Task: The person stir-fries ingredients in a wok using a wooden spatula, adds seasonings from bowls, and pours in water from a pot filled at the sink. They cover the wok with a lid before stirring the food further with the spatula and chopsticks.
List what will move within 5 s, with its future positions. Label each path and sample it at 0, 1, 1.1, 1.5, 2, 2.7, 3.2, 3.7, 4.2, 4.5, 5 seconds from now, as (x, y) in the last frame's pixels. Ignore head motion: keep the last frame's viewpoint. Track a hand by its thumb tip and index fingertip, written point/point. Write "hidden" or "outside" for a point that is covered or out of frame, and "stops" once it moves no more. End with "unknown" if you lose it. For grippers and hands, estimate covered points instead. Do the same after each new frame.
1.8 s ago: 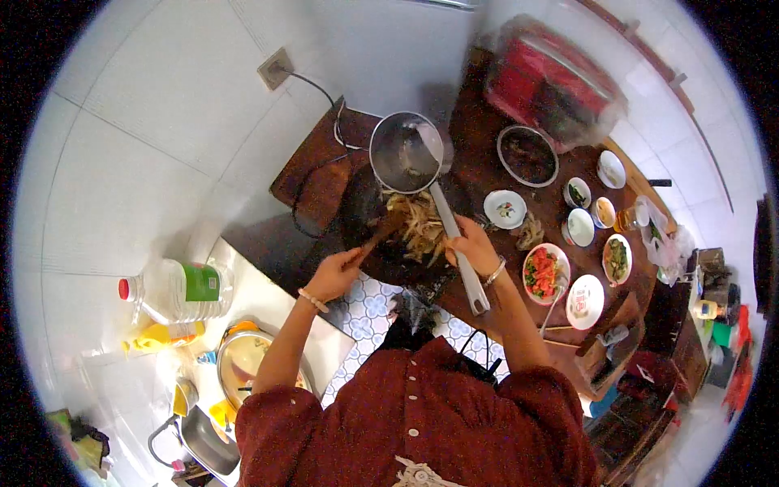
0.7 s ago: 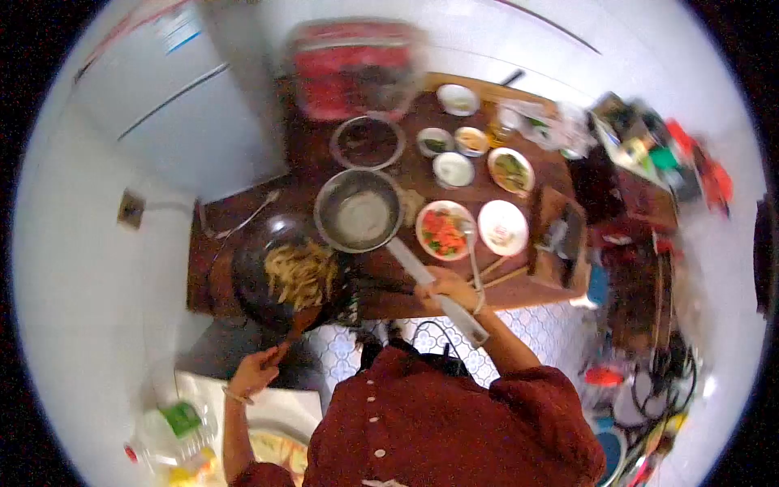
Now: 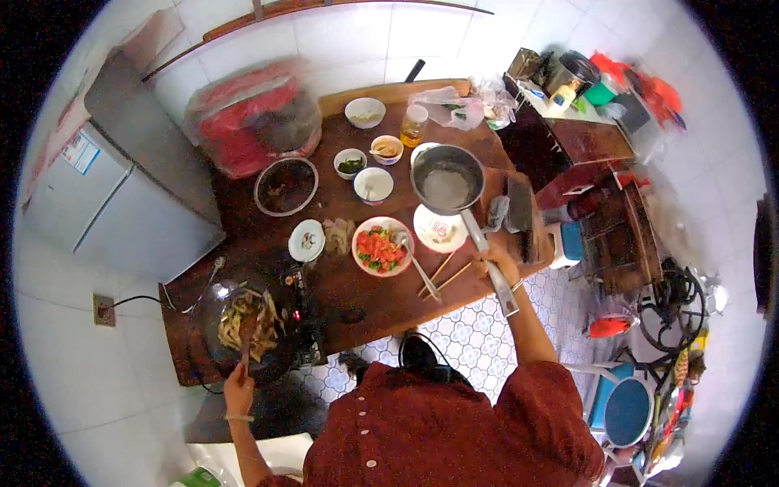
long-handled metal saucepan: (449, 183) (481, 140) (481, 141) (479, 143) stops
wooden spatula: (246, 341) (257, 366) (258, 371) (247, 387) (243, 364) (223, 406) (233, 336) (212, 387) (226, 334) (236, 348) (262, 359)
left hand: (248, 377)/(242, 362) (279, 400)/(259, 395) (280, 405)/(261, 399) (264, 422)/(249, 413) (252, 398)/(239, 384) (220, 434)/(214, 417) (244, 370)/(234, 356) (207, 418)/(202, 403) (234, 371)/(223, 356) (233, 385)/(226, 368) (268, 394)/(258, 378)
right hand: (482, 252)/(477, 250) (493, 169)/(490, 171) (494, 167)/(489, 169) (504, 167)/(499, 170) (469, 236)/(465, 224) (464, 287)/(462, 279) (466, 299)/(465, 293) (470, 308)/(468, 302) (471, 314)/(469, 306) (469, 316)/(467, 308) (462, 312)/(459, 304)

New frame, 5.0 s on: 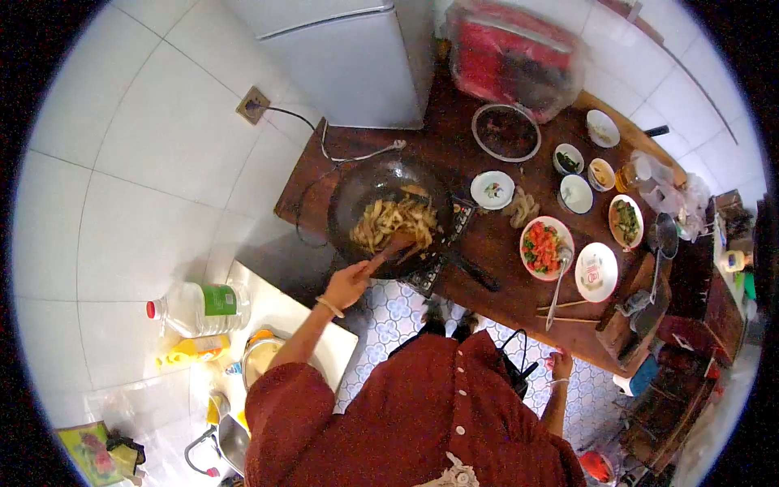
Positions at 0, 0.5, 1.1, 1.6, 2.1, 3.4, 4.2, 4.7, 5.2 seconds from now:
wooden spatula: (387, 253) (389, 222) (367, 235) (389, 230) (365, 263) (377, 224) (352, 242) (393, 219) (337, 264)
left hand: (366, 286)/(368, 266) (366, 252)/(369, 235) (334, 266)/(340, 246) (356, 254)/(370, 239) (340, 286)/(346, 268) (368, 260)/(361, 241) (323, 268)/(330, 251) (369, 250)/(374, 230) (304, 285)/(315, 271)
right hand: (554, 353)/(557, 345) (548, 361)/(552, 354) (544, 362)/(547, 355) (539, 361)/(540, 354) (539, 356)/(541, 349) (537, 359)/(538, 355) (535, 361)/(536, 358) (536, 360)/(531, 360) (530, 364)/(531, 356)

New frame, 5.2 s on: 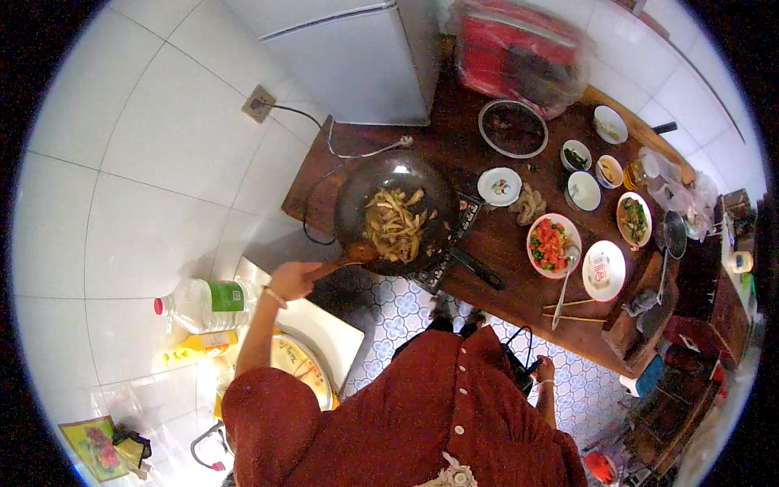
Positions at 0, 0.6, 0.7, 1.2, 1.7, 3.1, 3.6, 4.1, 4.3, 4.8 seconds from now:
wooden spatula: (342, 261) (392, 221) (383, 227) (402, 251) (379, 220) (379, 244) (388, 244) (382, 225) (386, 241) (404, 235)
left hand: (310, 281)/(320, 267) (369, 251)/(367, 230) (353, 257)/(356, 236) (376, 287)/(378, 266) (355, 252)/(356, 234) (350, 274)/(353, 253) (363, 267)/(369, 248) (365, 256)/(364, 238) (362, 267)/(365, 253) (380, 260)/(382, 241)

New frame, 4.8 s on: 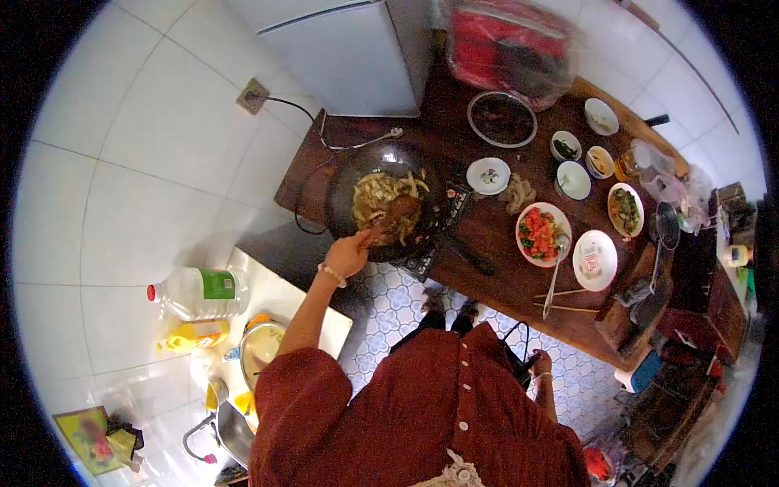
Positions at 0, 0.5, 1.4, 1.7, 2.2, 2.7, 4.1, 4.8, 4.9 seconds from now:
wooden spatula: (391, 220) (354, 215) (383, 229) (370, 203) (331, 249) (382, 196) (355, 220) (376, 235) (372, 229)
left hand: (367, 244)/(369, 226) (340, 246)/(335, 230) (363, 265)/(361, 247) (354, 236)/(350, 218) (300, 271)/(309, 255) (369, 230)/(366, 211) (331, 252)/(330, 232) (336, 261)/(357, 245) (339, 254)/(361, 237)
right hand: (533, 354)/(532, 349) (535, 347)/(534, 351) (533, 349)/(531, 351) (524, 353)/(522, 353) (524, 356)/(523, 356) (521, 360)/(520, 356) (517, 363)/(514, 361) stops

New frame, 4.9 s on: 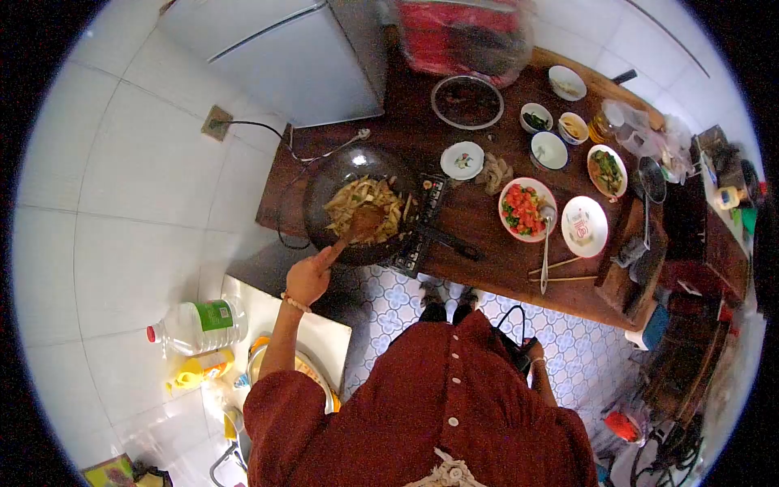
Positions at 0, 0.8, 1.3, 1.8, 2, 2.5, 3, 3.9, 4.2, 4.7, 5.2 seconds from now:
wooden spatula: (353, 234) (352, 255) (367, 244) (366, 248) (373, 246) (381, 229) (354, 221) (342, 246) (349, 233) (384, 218) (486, 171)
left hand: (324, 264)/(343, 244) (327, 284)/(333, 272) (350, 265)/(357, 255) (334, 278)/(343, 268) (347, 280)/(353, 270) (365, 262)/(373, 253) (347, 256)/(340, 241) (346, 289)/(340, 267) (354, 273)/(341, 256) (384, 280)/(370, 257) (493, 259)/(474, 217)
right hand: (524, 343)/(523, 345) (526, 337)/(525, 337) (533, 336)/(530, 337) (527, 342)/(525, 341) (527, 340)/(524, 339) (526, 337)/(527, 334) (524, 340)/(525, 337) (534, 314)/(532, 313) (539, 320)/(538, 319) (564, 298)/(563, 292) (486, 230)/(482, 225)

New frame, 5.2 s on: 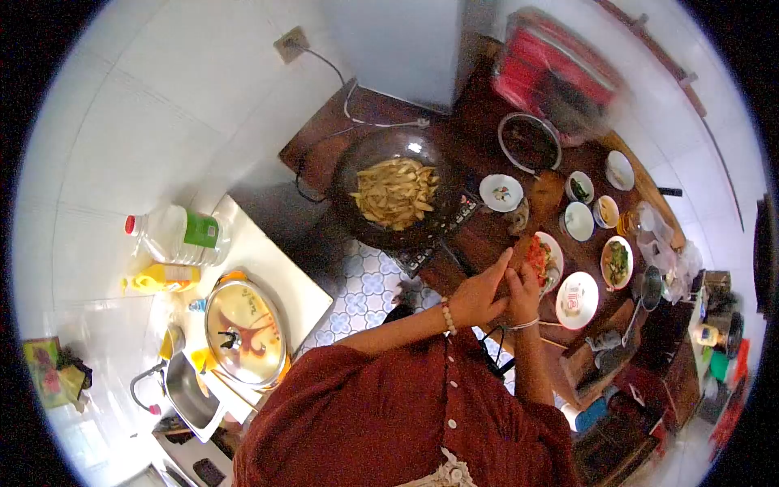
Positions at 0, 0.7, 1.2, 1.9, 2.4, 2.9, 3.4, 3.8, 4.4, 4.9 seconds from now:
wooden spatula: (536, 219) (521, 244) (522, 242) (538, 257) (542, 286) (522, 288) (560, 283) (522, 244) (490, 234) (507, 265)
glass wok lid with metal rim: (245, 334) (243, 334) (242, 333) (307, 248) (394, 189) (405, 189) stops
left hand: (507, 297)/(507, 254) (248, 336)/(227, 323) (232, 337)/(228, 329) (292, 250)/(287, 240) (390, 184)/(387, 174) (401, 187)/(407, 171) (432, 268)/(441, 250) (496, 308)/(496, 309) (461, 302)/(463, 299) (490, 336)/(492, 329)
right hand: (511, 269)/(508, 262) (521, 291)/(519, 289) (521, 287)/(519, 288) (528, 300)/(524, 301) (525, 336)/(522, 334) (512, 332)/(507, 335) (532, 324)/(527, 316) (491, 304)/(487, 288) (525, 329)/(528, 332) (531, 322)/(534, 322)

